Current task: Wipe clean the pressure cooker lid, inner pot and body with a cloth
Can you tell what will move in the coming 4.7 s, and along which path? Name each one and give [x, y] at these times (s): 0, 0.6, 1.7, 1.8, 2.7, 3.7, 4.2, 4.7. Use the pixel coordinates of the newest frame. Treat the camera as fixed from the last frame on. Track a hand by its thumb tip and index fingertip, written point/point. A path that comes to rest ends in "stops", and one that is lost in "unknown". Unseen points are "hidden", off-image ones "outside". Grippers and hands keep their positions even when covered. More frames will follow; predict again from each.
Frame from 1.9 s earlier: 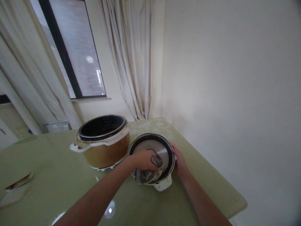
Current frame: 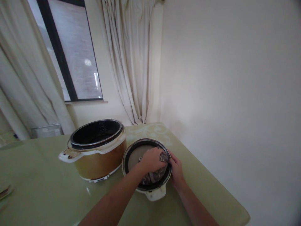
gray patterned cloth: [157, 168] [138, 167] [138, 177] [138, 172] [148, 177] [153, 173] [164, 189] [135, 185]
left hand: [165, 162]/[164, 154] [139, 164]/[143, 157] [139, 180]/[146, 167] [138, 170]/[142, 160] [156, 175]/[160, 170] [160, 162]/[162, 160] [161, 215]/[165, 180] [131, 199]/[138, 180]

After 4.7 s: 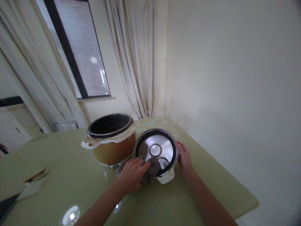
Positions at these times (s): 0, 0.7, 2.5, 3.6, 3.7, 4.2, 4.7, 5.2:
round pressure cooker lid: [155, 153] [154, 150] [157, 147] [159, 147] [158, 145] stops
gray patterned cloth: [146, 171] [166, 168] [152, 165] [155, 163] [155, 163] [166, 163] [153, 161] [165, 160]
left hand: [143, 182]/[149, 166] [168, 183]/[169, 164] [148, 174]/[152, 161] unknown
right hand: [175, 143]/[174, 142] [172, 148]/[173, 144] [171, 144]/[172, 139] [173, 144]/[173, 140] [171, 144]/[171, 142] [172, 146]/[173, 141] [174, 144]/[174, 140] [171, 148]/[171, 144]

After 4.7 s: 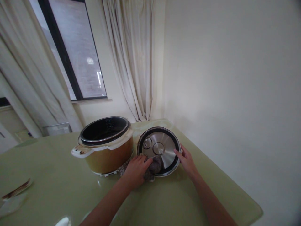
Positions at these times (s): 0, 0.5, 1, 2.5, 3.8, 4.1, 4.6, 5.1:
round pressure cooker lid: [159, 151] [158, 148] [159, 149] [154, 156] stops
gray patterned cloth: [151, 168] [164, 166] [152, 167] [161, 156] [163, 157] [163, 163] [150, 157] [164, 160]
left hand: [140, 175]/[150, 162] [164, 178]/[162, 162] [154, 172]/[153, 161] [163, 153]/[162, 146] [166, 156]/[165, 148] [164, 168]/[162, 159] [149, 159]/[148, 153] [167, 163]/[164, 153]
right hand: [173, 149]/[173, 144] [170, 153]/[170, 149] [173, 152]/[171, 150] [173, 159]/[168, 154] [172, 157]/[168, 154] [173, 158]/[168, 153] [172, 160]/[168, 157] [172, 159]/[168, 152]

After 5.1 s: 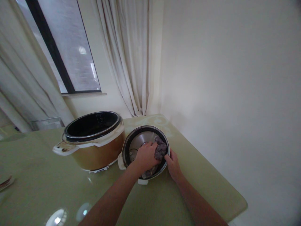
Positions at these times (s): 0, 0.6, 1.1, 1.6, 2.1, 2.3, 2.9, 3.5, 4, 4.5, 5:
round pressure cooker lid: [146, 152] [146, 152] [147, 150] [147, 152] [146, 152] [145, 151] [146, 152] [145, 152] [147, 151] [151, 154] [154, 158]
gray patterned cloth: [157, 156] [143, 153] [157, 153] [140, 145] [158, 146] [156, 155] [131, 145] [140, 173] [155, 172] [135, 169] [133, 166]
left hand: [158, 159]/[156, 149] [143, 156]/[143, 146] [159, 155]/[157, 147] [136, 150]/[139, 140] [160, 141]/[160, 132] [158, 156]/[162, 148] [132, 152]/[137, 142] [147, 166]/[146, 159] [154, 183]/[157, 171] [132, 178]/[139, 174] [133, 174]/[137, 163]
right hand: [164, 155]/[160, 148] [164, 155]/[160, 151] [165, 154]/[160, 150] [164, 155]/[160, 149] [164, 154]/[161, 147] [163, 153]/[161, 147] [163, 151]/[160, 147] [167, 148]/[161, 148] [169, 147]/[166, 149] unknown

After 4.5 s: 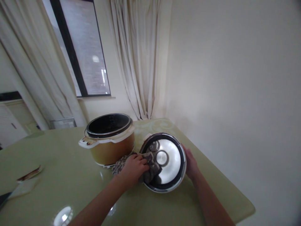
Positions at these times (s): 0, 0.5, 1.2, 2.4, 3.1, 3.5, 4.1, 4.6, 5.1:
gray patterned cloth: [143, 168] [143, 164] [168, 161] [157, 152] [159, 155] [153, 155] [160, 163] [153, 155] [161, 158]
left hand: [141, 176]/[147, 172] [142, 171]/[146, 162] [176, 170]/[176, 156] [161, 154]/[160, 147] [165, 161]/[167, 152] [158, 155]/[155, 148] [164, 166]/[166, 159] [156, 156]/[154, 150] [164, 160]/[166, 153]

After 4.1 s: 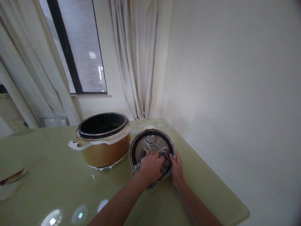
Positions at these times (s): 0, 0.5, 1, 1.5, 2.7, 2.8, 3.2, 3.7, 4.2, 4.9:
gray patterned cloth: [157, 164] [149, 156] [158, 159] [151, 166] [160, 161] [157, 164] [148, 155] [163, 164] [146, 155] [160, 150]
left hand: [161, 168]/[162, 161] [152, 157]/[151, 151] [160, 162]/[162, 155] [152, 167]/[153, 158] [166, 164]/[165, 158] [162, 170]/[160, 163] [151, 156]/[149, 148] [168, 164]/[165, 158] [148, 155]/[147, 147] [165, 152]/[163, 144]

